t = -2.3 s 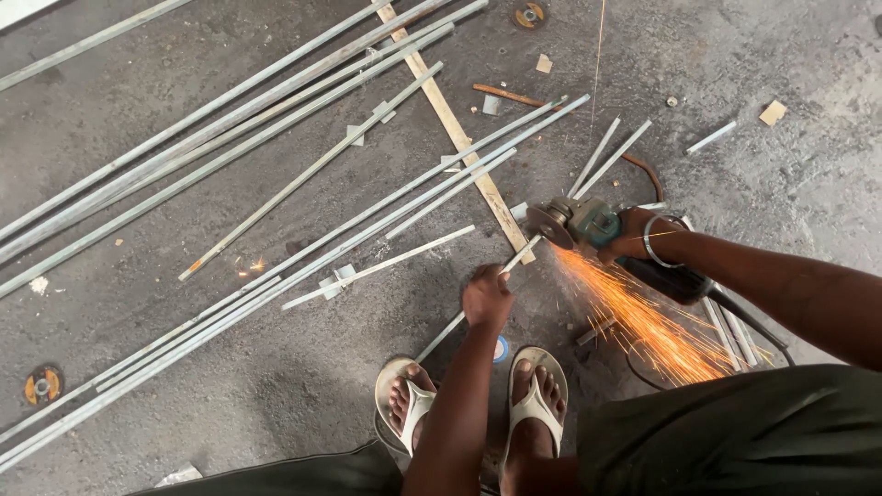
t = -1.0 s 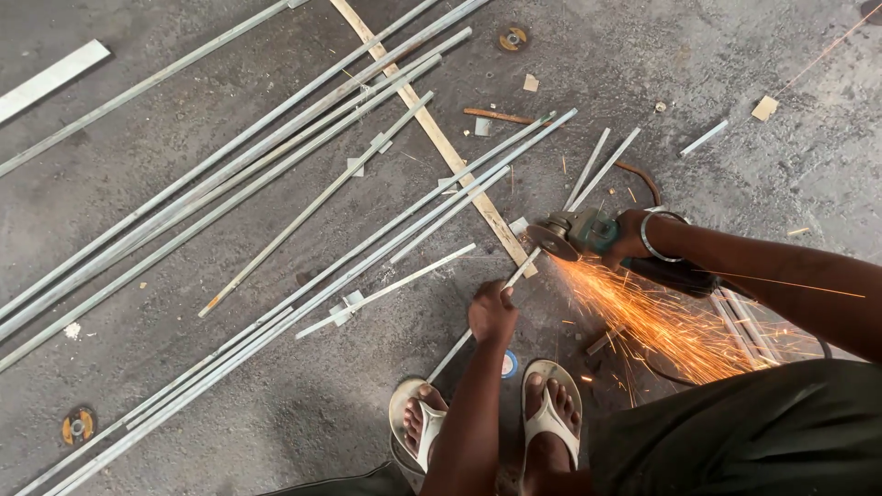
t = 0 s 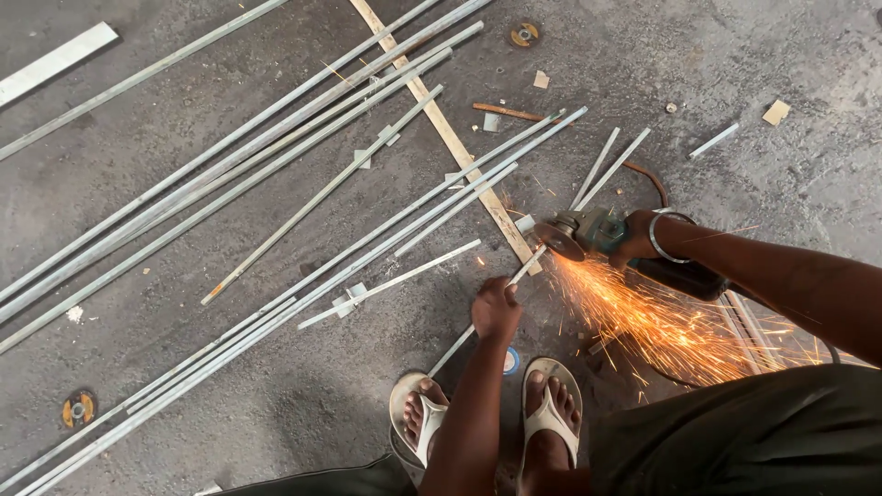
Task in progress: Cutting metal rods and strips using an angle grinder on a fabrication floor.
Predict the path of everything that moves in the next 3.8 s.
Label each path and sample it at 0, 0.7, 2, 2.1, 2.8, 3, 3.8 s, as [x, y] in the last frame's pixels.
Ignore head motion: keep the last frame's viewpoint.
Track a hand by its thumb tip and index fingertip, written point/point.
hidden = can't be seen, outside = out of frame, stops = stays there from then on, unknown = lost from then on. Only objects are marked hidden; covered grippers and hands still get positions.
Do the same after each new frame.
teal and black angle grinder: [626, 248] [624, 248] [626, 248] [626, 247] [624, 248] [626, 250] [691, 250]
right hand: [619, 267]/[629, 253] [617, 268]/[628, 254] [617, 269]/[632, 251] [617, 268]/[631, 250] [616, 269]/[631, 260] [622, 273]/[635, 257] [691, 233]/[673, 253]

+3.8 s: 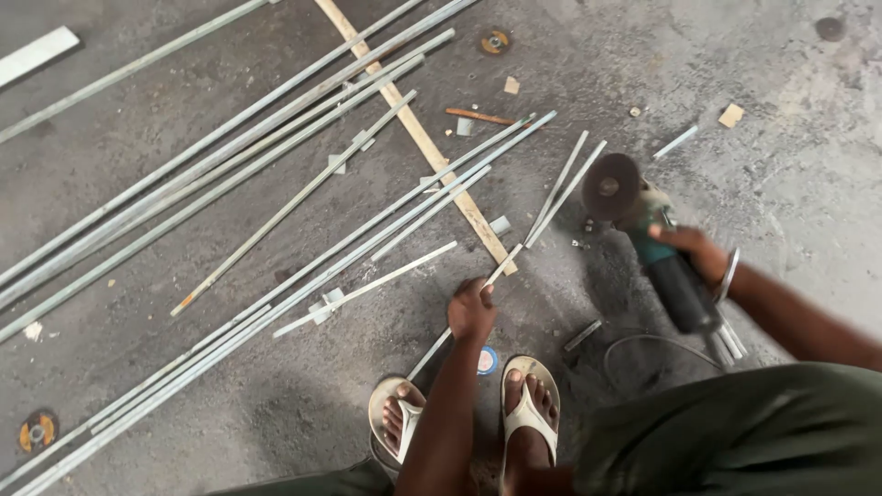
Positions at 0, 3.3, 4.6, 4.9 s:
pair of short metal rods: [562, 192] [562, 192] [555, 191] [566, 116]
left hand: [486, 286]/[485, 281] [538, 216]/[534, 210] [403, 287]/[380, 269] [401, 287]/[386, 270]

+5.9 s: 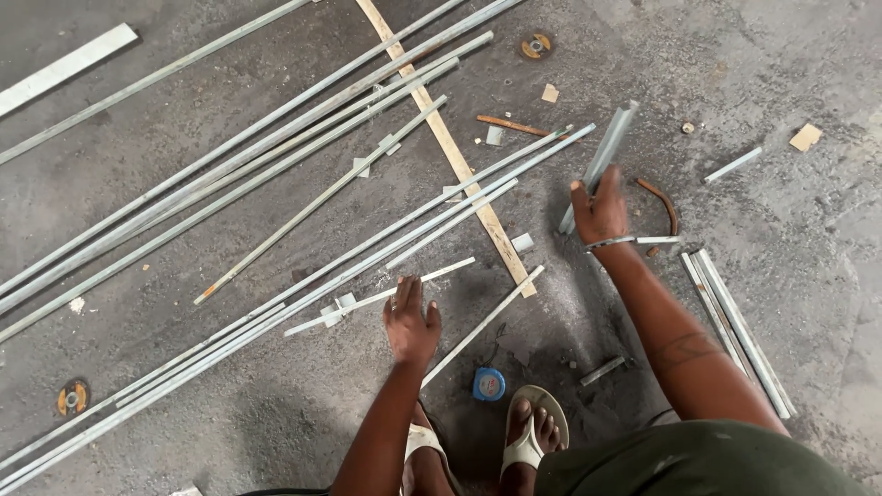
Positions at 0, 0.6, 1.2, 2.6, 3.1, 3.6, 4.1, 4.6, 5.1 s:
straight galvanized rod piece: [452, 223] [452, 223] [452, 223] [452, 223] [452, 223] [452, 214] [455, 266] [470, 296] [477, 293]
pair of short metal rods: [599, 165] [752, 231] [747, 316] hidden hidden hidden hidden hidden hidden
left hand: [429, 302]/[417, 280] [432, 305]/[422, 282] [428, 306]/[420, 281] [443, 333]/[438, 318] [383, 295]/[388, 280] [412, 245]/[414, 239] [435, 309]/[428, 306] [436, 335]/[433, 329] [470, 317]/[464, 295]
right hand: [577, 187]/[597, 180] [739, 237]/[747, 231] [749, 312]/[742, 295] [509, 360]/[517, 347] [539, 361]/[543, 347] [537, 363]/[540, 355] [467, 326]/[468, 332] [479, 305]/[478, 312] [485, 332]/[484, 332]

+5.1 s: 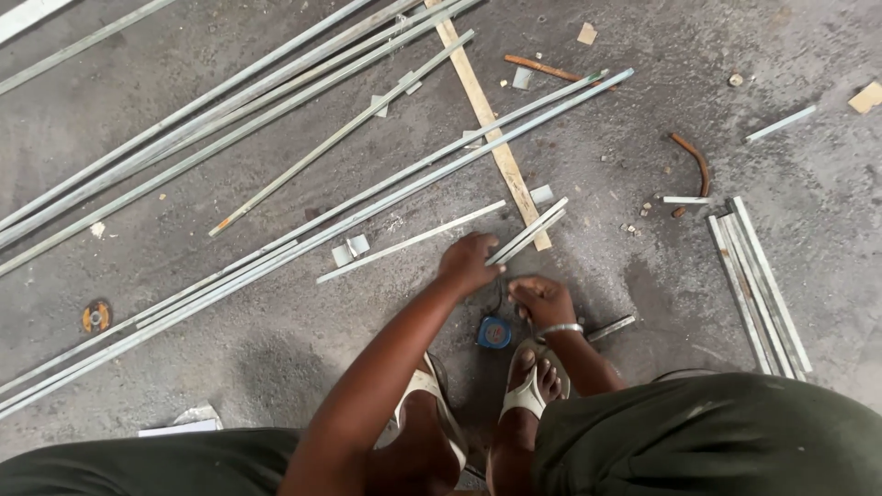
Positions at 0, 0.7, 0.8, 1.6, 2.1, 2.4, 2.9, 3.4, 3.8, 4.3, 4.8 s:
thin metal rod: [496, 267] [510, 246] [514, 246] [509, 256] [511, 260] [511, 260] [511, 260] [511, 260] [511, 260] [520, 260] [521, 256]
straight galvanized rod piece: [509, 248] [523, 232] [528, 232] [525, 234] [526, 242] [526, 242] [526, 242] [526, 242] [526, 242] [537, 241] [537, 237]
bundle of short cut metal rods: [759, 289] [759, 289] [759, 289] [755, 286] [711, 273] [582, 268] [316, 155] [163, 67] stops
left hand: [500, 271]/[495, 249] [528, 243]/[518, 231] [531, 245]/[521, 232] [506, 250]/[505, 233] [662, 272]/[649, 263] [582, 239]/[595, 241] [233, 131]/[280, 120] [276, 183]/[280, 197] [497, 245]/[484, 229] [533, 241]/[527, 237] [530, 240]/[525, 237]
right hand: [514, 287]/[513, 287] [558, 305]/[561, 299] [578, 304]/[585, 290] [723, 284]/[764, 282] [703, 271]/[713, 262] [643, 260]/[648, 217] [678, 327]/[684, 309] [663, 352]/[664, 331] [639, 367]/[636, 350] [626, 373]/[623, 355] [622, 370]/[619, 352]

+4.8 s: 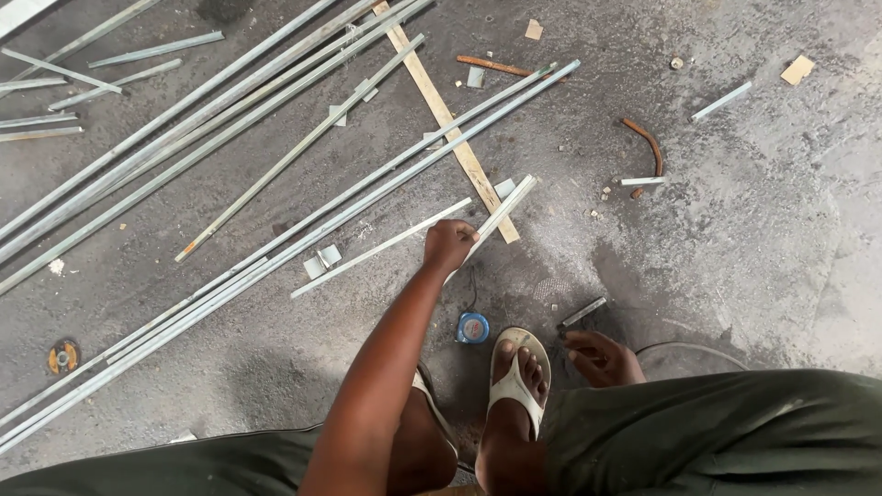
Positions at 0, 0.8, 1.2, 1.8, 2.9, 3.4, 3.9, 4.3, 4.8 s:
thin metal rod: [467, 254] [466, 245] [470, 238] [468, 245] [468, 245] [473, 246] [483, 226] [470, 222] [467, 214]
straight galvanized rod piece: [481, 233] [481, 228] [484, 222] [480, 227] [482, 224] [489, 226] [495, 205] [482, 201] [480, 194]
left hand: [479, 236]/[474, 234] [485, 243]/[476, 235] [482, 243]/[476, 231] [477, 233]/[471, 233] [483, 241]/[476, 234] [494, 239]/[487, 235] [504, 213]/[501, 214] [502, 207]/[505, 207] [502, 200]/[506, 198]
right hand: [573, 354]/[569, 338] [591, 335]/[590, 322] [568, 290]/[567, 280] [547, 290]/[553, 272] [557, 287]/[564, 280] [677, 240]/[664, 229] [483, 305]/[473, 298] [452, 278]/[456, 275] [442, 264]/[447, 256]

